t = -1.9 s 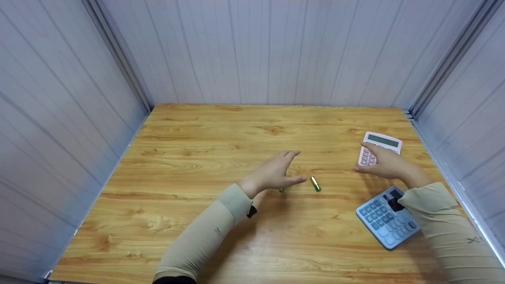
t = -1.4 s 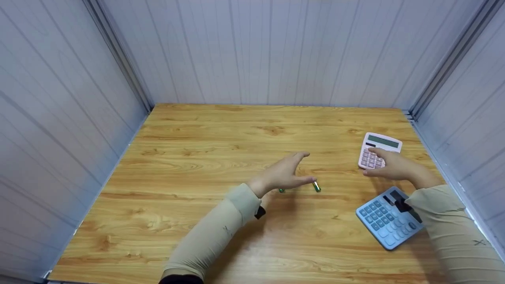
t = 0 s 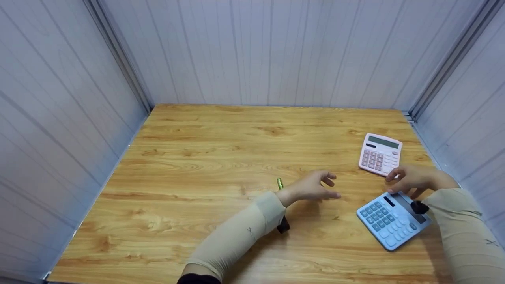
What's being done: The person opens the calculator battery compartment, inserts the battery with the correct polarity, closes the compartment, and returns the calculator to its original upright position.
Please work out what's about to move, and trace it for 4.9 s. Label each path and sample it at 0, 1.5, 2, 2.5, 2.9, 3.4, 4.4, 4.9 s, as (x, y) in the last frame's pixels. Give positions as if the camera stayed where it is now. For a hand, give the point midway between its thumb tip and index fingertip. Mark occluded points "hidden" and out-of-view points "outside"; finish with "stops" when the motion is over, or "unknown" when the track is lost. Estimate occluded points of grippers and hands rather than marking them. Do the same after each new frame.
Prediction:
blue calculator: (393, 219) (394, 219) (392, 216) (386, 207) (377, 198) (368, 189) (350, 180) (340, 176)
left hand: (336, 185) (362, 211) (359, 214) (355, 201) (348, 189) (339, 178) (323, 165) (315, 160)
right hand: (385, 185) (388, 192) (387, 191) (382, 182) (377, 173) (370, 165) (357, 158) (350, 155)

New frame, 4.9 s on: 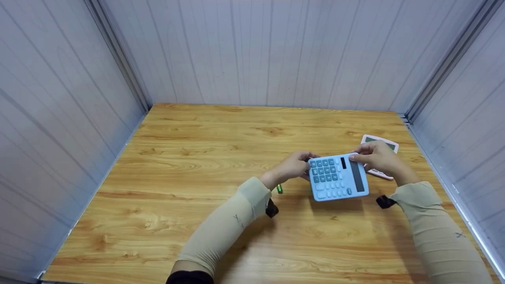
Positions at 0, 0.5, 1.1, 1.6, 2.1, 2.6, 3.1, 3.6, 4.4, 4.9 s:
blue calculator: (338, 177) (329, 177) (323, 177) (318, 176) (314, 176) (309, 176) (305, 176) (300, 177) stops
left hand: (313, 161) (306, 161) (300, 160) (295, 160) (291, 159) (287, 158) (283, 158) (278, 159) (273, 160) (269, 158)
right hand: (347, 156) (339, 157) (333, 158) (328, 157) (324, 157) (319, 157) (316, 157) (311, 157) stops

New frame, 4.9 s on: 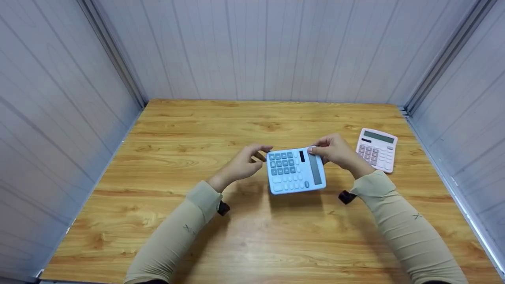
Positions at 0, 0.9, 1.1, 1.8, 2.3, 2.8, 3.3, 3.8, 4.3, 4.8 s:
blue calculator: (296, 170) (298, 171) (300, 171) (299, 169) (296, 164) (292, 158) (289, 155) (287, 153) stops
left hand: (266, 153) (281, 171) (282, 171) (281, 168) (280, 164) (277, 160) (275, 155) (272, 150) (270, 146) (269, 145)
right hand: (306, 150) (305, 154) (305, 155) (306, 152) (311, 147) (315, 144) (313, 148) (310, 148) (306, 146) (305, 147)

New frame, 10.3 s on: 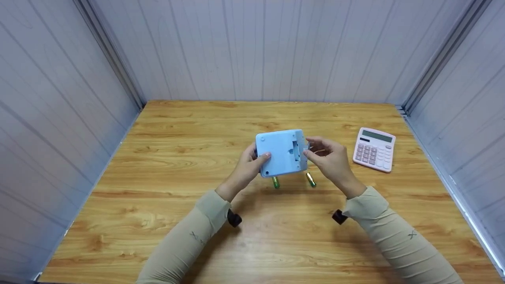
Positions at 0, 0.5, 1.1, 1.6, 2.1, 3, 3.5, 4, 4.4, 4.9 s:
blue calculator: (281, 153) (278, 152) (275, 152) (273, 151) stops
small blue battery cover: (306, 147) (316, 148) (324, 153) (326, 161) (329, 170) (334, 177) (334, 178) (334, 179) (335, 181) hidden
left hand: (267, 145) (263, 144) (260, 144) (258, 144) stops
right hand: (302, 144) (310, 145) (317, 151) (319, 157) (322, 165) (327, 173) (328, 174) (328, 170) (324, 167) (315, 168)

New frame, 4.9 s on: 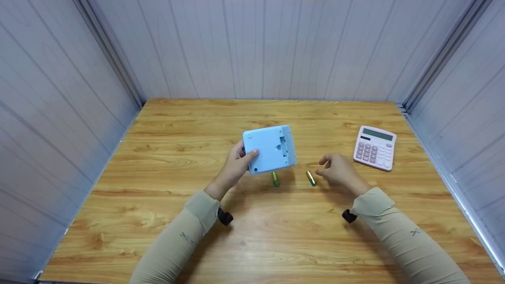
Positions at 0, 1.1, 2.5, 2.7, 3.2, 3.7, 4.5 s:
green and gold battery: (311, 178) (310, 178) (313, 158) (313, 156) (312, 151) (309, 149) (306, 148)
right hand: (316, 167) (306, 177) (310, 156) (310, 153) (308, 148) (306, 146) (302, 145)

